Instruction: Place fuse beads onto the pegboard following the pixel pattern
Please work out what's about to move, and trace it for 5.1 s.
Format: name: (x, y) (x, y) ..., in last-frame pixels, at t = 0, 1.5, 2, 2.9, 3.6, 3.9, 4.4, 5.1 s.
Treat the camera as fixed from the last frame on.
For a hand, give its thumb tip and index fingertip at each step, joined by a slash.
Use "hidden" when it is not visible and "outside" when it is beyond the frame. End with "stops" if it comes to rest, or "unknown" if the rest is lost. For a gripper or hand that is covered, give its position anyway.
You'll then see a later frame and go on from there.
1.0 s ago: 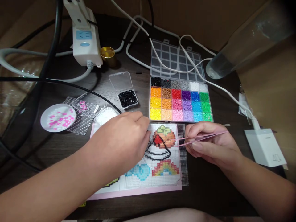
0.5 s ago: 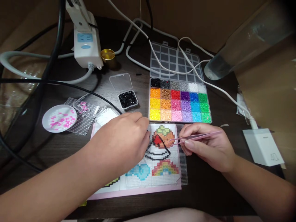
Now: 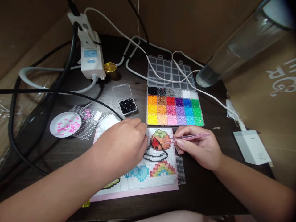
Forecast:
pink tweezers: (191, 137) (186, 135) (190, 137) (224, 104) (192, 101) (192, 102) stops
left hand: (143, 136)/(143, 136) (141, 135)/(141, 142) (138, 135)/(140, 140) (140, 132)/(144, 137) stops
right hand: (176, 142)/(176, 140) (179, 135)/(176, 137) (181, 140)/(178, 140) (210, 103)/(207, 101) (182, 100)/(181, 99) (183, 101)/(180, 100) (182, 101)/(180, 101) (180, 102)/(177, 102)

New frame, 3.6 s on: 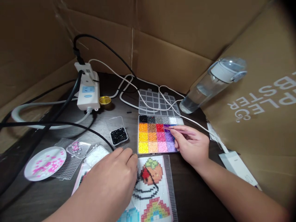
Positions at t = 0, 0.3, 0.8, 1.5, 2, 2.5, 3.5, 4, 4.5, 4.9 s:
pink tweezers: (179, 130) (179, 131) (178, 131) (177, 131) (179, 130) (178, 130) (179, 130) (193, 153) (177, 182) (176, 179)
right hand: (171, 129)/(170, 128) (172, 130)/(169, 129) (171, 130)/(169, 130) (170, 131)/(167, 130) (171, 130)/(169, 129) (170, 130)/(169, 129) (171, 129)/(170, 128) (184, 153)/(182, 153) (170, 182)/(167, 187) (168, 180)/(165, 186)

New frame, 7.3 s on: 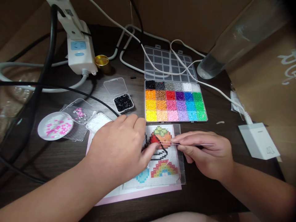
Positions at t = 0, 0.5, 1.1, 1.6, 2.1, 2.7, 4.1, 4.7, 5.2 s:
pink tweezers: (188, 144) (189, 142) (187, 143) (189, 142) (228, 101) (194, 96) (192, 96) stops
left hand: (152, 141)/(140, 134) (147, 138)/(141, 131) (146, 138)/(141, 130) (145, 139)/(141, 132) (142, 136)/(141, 135) (142, 136)/(141, 138) stops
right hand: (178, 145)/(177, 147) (179, 144)/(178, 146) (177, 145)/(175, 147) (180, 143)/(179, 146) (214, 100)/(211, 96) (185, 93)/(180, 94) (183, 95)/(179, 94) (185, 94)/(181, 95) (182, 94)/(179, 95)

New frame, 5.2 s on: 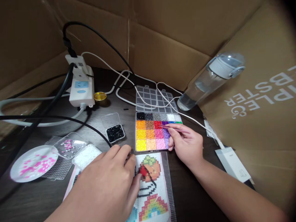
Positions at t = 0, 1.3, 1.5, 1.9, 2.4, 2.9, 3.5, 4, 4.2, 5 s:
pink tweezers: (176, 129) (176, 128) (176, 128) (176, 128) (176, 128) (176, 128) (177, 129) (196, 156) (193, 189) (174, 176)
right hand: (169, 127)/(166, 127) (170, 125)/(170, 127) (170, 125)/(170, 127) (170, 125)/(170, 127) (170, 125)/(170, 127) (170, 126)/(170, 127) (170, 126)/(170, 127) (189, 156)/(187, 152) (188, 188)/(183, 186) (171, 180)/(164, 179)

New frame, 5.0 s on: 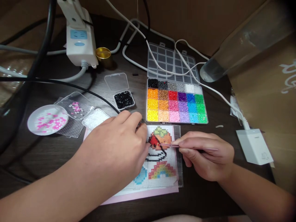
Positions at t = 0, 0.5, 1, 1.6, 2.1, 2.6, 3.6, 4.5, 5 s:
pink tweezers: (187, 147) (186, 146) (185, 146) (187, 146) (189, 144) (186, 155) (180, 151) (196, 132) (195, 132)
left hand: (144, 140)/(142, 135) (144, 139)/(142, 134) (145, 136)/(141, 135) (146, 136)/(141, 134) (143, 135)/(142, 131) (141, 139)/(140, 137) (143, 141)/(141, 137) (146, 170)/(143, 135) (140, 169)/(142, 135)
right hand: (181, 150)/(176, 148) (179, 148)/(173, 147) (179, 148)/(173, 147) (180, 148)/(176, 146) (181, 145)/(178, 143) (181, 155)/(172, 152) (174, 153)/(167, 150) (190, 133)/(186, 133) (192, 131)/(188, 129)

